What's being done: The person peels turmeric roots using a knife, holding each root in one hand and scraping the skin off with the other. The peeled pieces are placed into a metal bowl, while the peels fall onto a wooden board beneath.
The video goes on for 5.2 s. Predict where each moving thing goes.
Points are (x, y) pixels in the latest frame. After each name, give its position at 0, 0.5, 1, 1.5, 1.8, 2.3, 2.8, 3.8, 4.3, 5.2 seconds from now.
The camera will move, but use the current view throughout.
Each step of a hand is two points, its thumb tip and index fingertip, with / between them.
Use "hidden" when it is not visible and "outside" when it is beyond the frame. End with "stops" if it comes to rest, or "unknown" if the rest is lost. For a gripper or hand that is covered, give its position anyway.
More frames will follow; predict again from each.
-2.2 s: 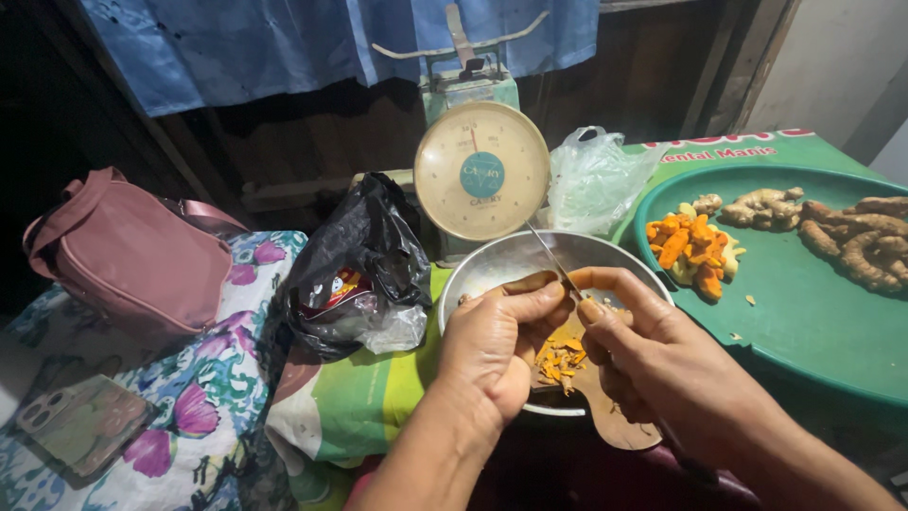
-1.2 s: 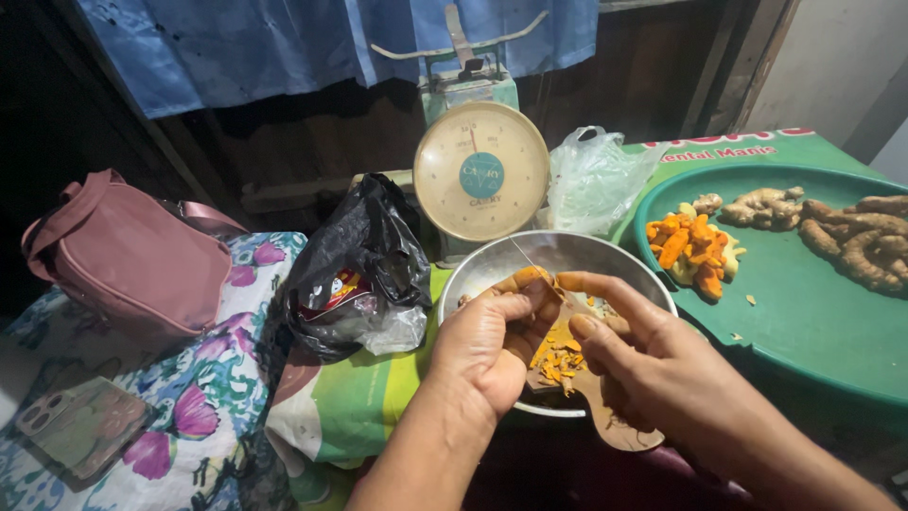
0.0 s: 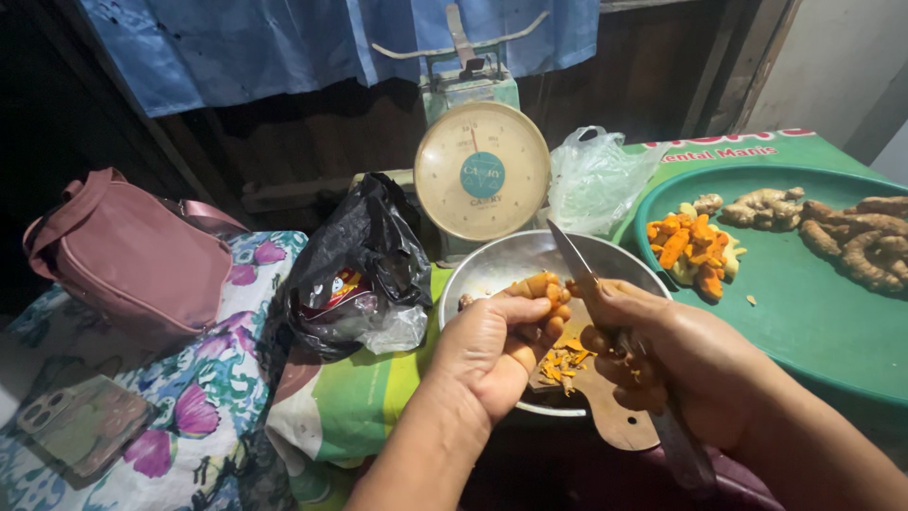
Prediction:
kitchen knife: (607, 309) (561, 297) (565, 297) (588, 304) (611, 313) (559, 311) (562, 303) (556, 311) (559, 308) (601, 280)
left hand: (544, 300)/(545, 285) (537, 293)/(536, 284) (540, 300)/(543, 285) (551, 300)/(563, 291) (543, 303)/(546, 291) (532, 299)/(536, 290) (537, 301)/(543, 291) (534, 304)/(537, 293) (538, 310)/(545, 293) (526, 307)/(529, 301)
right hand: (605, 296)/(578, 301) (572, 328)/(557, 299) (581, 327)/(565, 300) (592, 308)/(574, 302) (610, 296)/(580, 292) (570, 338)/(555, 300) (567, 325)/(562, 308) (577, 346)/(562, 311) (565, 329)/(563, 314) (577, 302)/(580, 304)

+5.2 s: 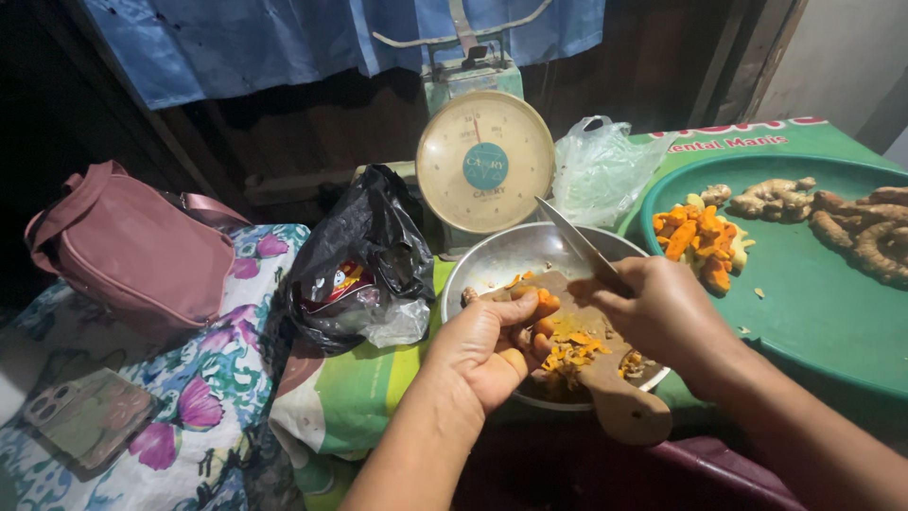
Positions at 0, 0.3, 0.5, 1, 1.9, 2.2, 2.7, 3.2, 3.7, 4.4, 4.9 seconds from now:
kitchen knife: (607, 273) (600, 294) (634, 284) (758, 265) (563, 319) (562, 316) (560, 309) (566, 307) (575, 309) (571, 301) (567, 309)
turmeric root: (532, 297) (544, 308) (573, 328) (578, 326) (523, 294) (522, 306) (530, 304) (527, 296) (536, 300) (531, 289) (525, 287)
small peeled turmeric piece: hidden hidden (605, 291) (665, 306) (818, 344) stops
left hand: (531, 300)/(534, 293) (549, 310)/(552, 303) (569, 304)/(578, 304) (593, 322)/(605, 327) (527, 300)/(533, 282) (528, 295)/(534, 280) (537, 306)/(541, 296) (538, 302)/(540, 287) (548, 308)/(555, 292) (537, 303)/(540, 290) (533, 301)/(535, 285)
right hand: (583, 295)/(586, 297) (564, 322)/(561, 312) (602, 307)/(596, 304) (723, 283)/(728, 267) (575, 342)/(553, 298) (577, 350)/(556, 308) (571, 333)/(552, 302) (577, 338)/(561, 307) (587, 320)/(570, 313) (588, 326)/(570, 301) (581, 340)/(560, 305)

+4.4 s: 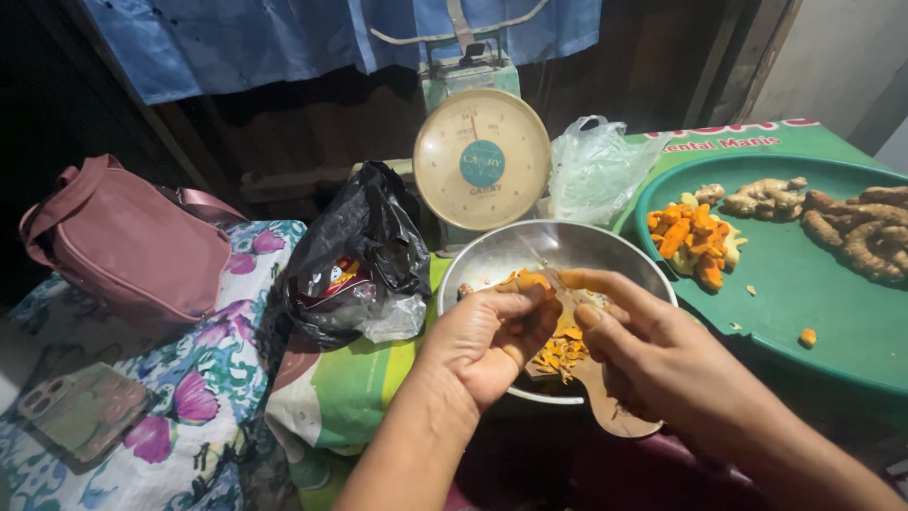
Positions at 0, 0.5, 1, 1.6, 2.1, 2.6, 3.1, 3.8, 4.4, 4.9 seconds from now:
kitchen knife: (566, 295) (562, 303) (570, 304) (598, 310) (566, 298) (571, 296) (592, 301) (573, 305) (602, 305) (566, 300)
turmeric root: (526, 284) (521, 282) (520, 280) (534, 286) (524, 280) (532, 282) (528, 284) (529, 285) (548, 291) (521, 281)
left hand: (532, 297)/(536, 285) (529, 295)/(531, 280) (531, 292)/(531, 278) (546, 295)/(547, 281) (537, 292)/(536, 280) (546, 293)/(547, 279) (542, 292)/(542, 282) (545, 297)/(544, 283) (557, 304)/(562, 288) (537, 294)/(535, 280)
right hand: (583, 320)/(565, 295) (576, 334)/(555, 299) (581, 326)/(559, 298) (599, 302)/(579, 282) (574, 321)/(562, 299) (582, 315)/(567, 298) (601, 306)/(578, 287) (582, 320)/(569, 298) (602, 290)/(582, 295) (575, 321)/(560, 299)

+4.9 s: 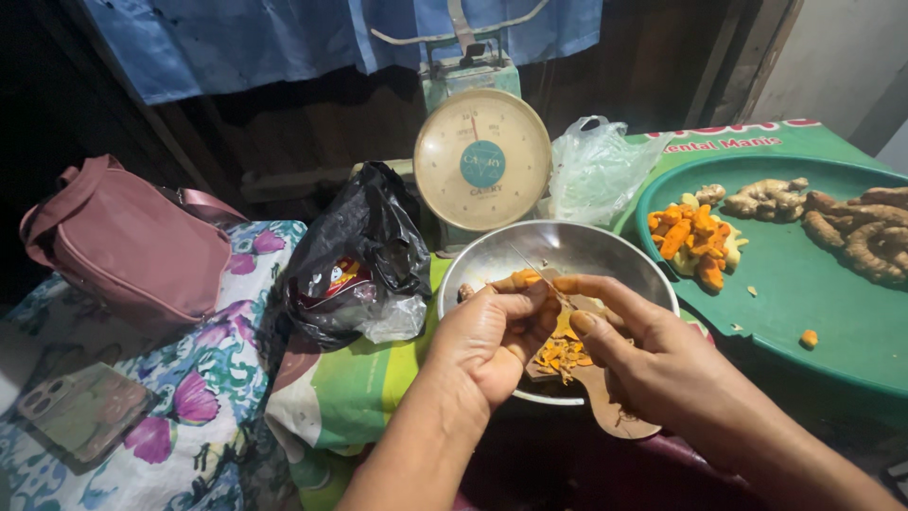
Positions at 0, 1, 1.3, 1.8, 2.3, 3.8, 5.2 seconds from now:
kitchen knife: (566, 301) (589, 297) (588, 298) (571, 302) (571, 299) (705, 282) (599, 281)
turmeric root: (521, 281) (551, 290) (530, 280) (526, 285) (534, 288) hidden (555, 265)
small peeled turmeric piece: hidden hidden hidden hidden hidden (669, 306) (764, 315)
left hand: (537, 294)/(535, 280) (558, 303)/(565, 286) (540, 293)/(541, 281) (542, 295)/(544, 284) (547, 303)/(554, 287) (627, 333)/(655, 294) (569, 280)/(564, 266)
right hand: (575, 322)/(560, 299) (596, 298)/(582, 289) (597, 309)/(576, 289) (572, 317)/(565, 298) (572, 311)/(570, 304) (667, 310)/(664, 296) (614, 311)/(598, 275)

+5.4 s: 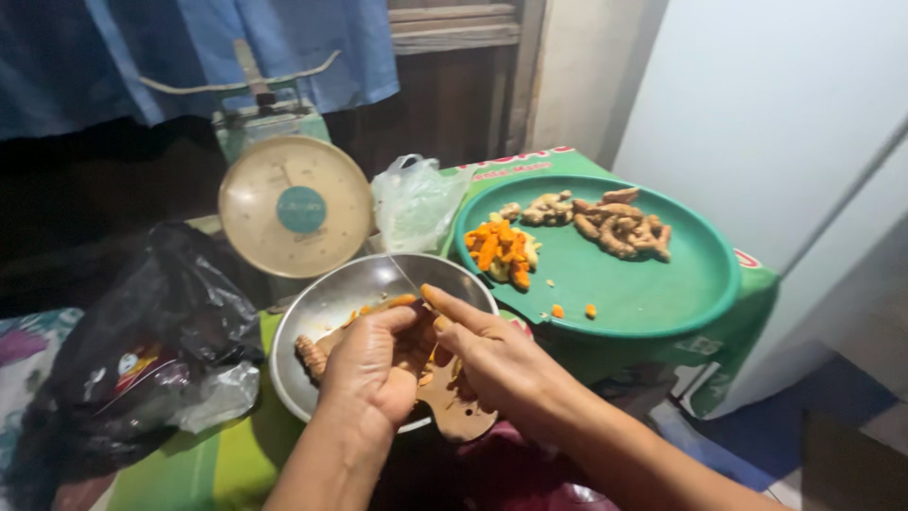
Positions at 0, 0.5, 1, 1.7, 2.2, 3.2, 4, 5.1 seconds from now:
kitchen knife: (427, 302) (444, 300) (459, 302) (465, 297) (465, 296) (435, 318) (462, 328) (393, 344)
turmeric root: (397, 304) (412, 296) (427, 301) (435, 296) (432, 297) (401, 304) (388, 321) (362, 332)
left hand: (411, 309)/(412, 300) (422, 304)/(415, 293) (440, 303)/(435, 296) (437, 292)/(438, 287) (438, 292)/(441, 290) (411, 305)/(414, 304) (398, 326)/(396, 320) (376, 345)/(374, 321)
right hand: (442, 333)/(424, 291) (456, 325)/(441, 299) (469, 322)/(458, 311) (474, 314)/(456, 299) (474, 312)/(456, 298) (439, 333)/(423, 315) (443, 341)/(445, 358) (411, 369)/(397, 335)

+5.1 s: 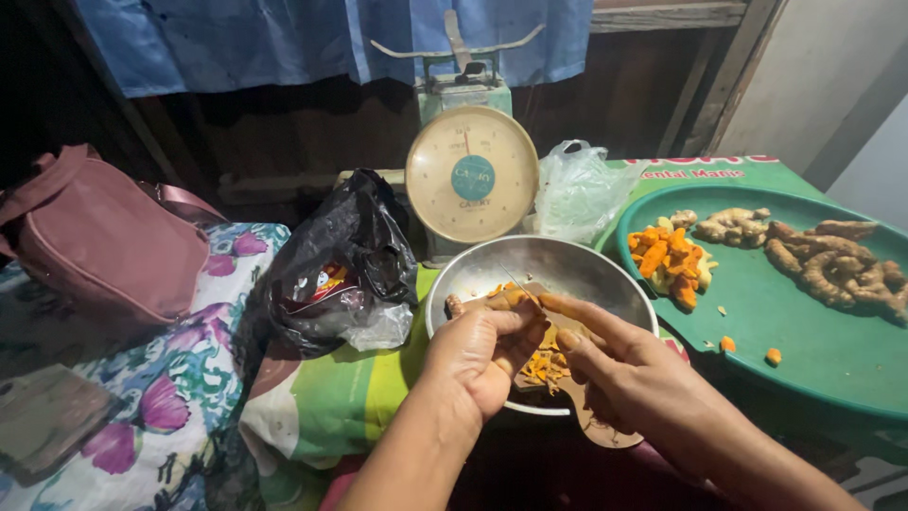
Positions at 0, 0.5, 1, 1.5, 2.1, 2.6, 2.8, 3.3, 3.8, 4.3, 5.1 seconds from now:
kitchen knife: (548, 318) (544, 320) (549, 324) (583, 331) (553, 323) (553, 322) (553, 319) (558, 308) (590, 291) (582, 287) (571, 306)
right hand: (563, 346)/(550, 311) (551, 337)/(537, 314) (556, 342)/(541, 310) (582, 314)/(563, 303) (563, 343)/(548, 309) (562, 337)/(543, 314) (561, 333)/(548, 315) (568, 319)/(551, 310) (571, 300)/(560, 313) (579, 330)/(567, 280) (559, 334)/(573, 339)

